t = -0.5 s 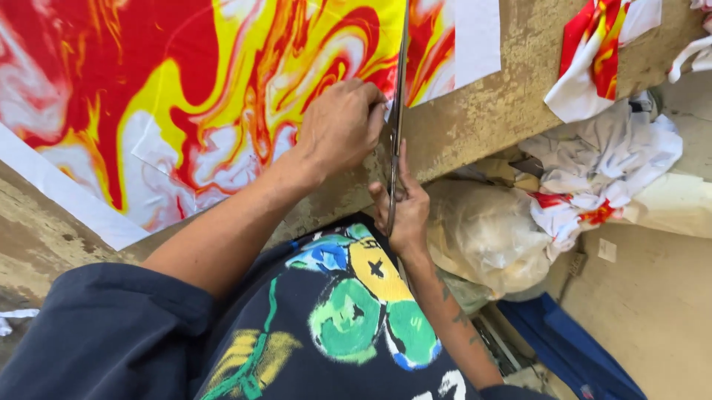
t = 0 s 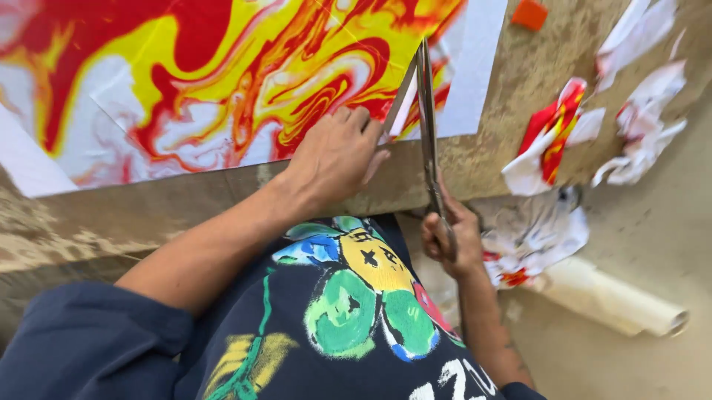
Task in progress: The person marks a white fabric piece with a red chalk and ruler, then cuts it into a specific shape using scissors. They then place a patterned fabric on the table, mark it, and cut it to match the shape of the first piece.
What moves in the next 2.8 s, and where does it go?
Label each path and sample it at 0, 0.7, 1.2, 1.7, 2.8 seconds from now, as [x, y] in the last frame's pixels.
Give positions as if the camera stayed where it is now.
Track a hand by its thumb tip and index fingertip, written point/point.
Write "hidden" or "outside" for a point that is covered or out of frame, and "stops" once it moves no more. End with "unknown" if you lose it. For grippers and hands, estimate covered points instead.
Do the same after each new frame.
large metal scissors: [428, 150] [477, 92] [472, 95] [442, 90] [430, 28]
red and yellow marbled fabric: [239, 78] [397, 56] [397, 59] [382, 64] [318, 64]
left hand: [384, 153]/[373, 138] [382, 126]/[375, 114] [388, 123]/[380, 114] [389, 127]/[379, 111] [375, 134]/[374, 113]
right hand: [431, 211]/[434, 175] [527, 144]/[498, 95] [517, 152]/[494, 103] [473, 162]/[465, 100] [481, 93]/[450, 33]

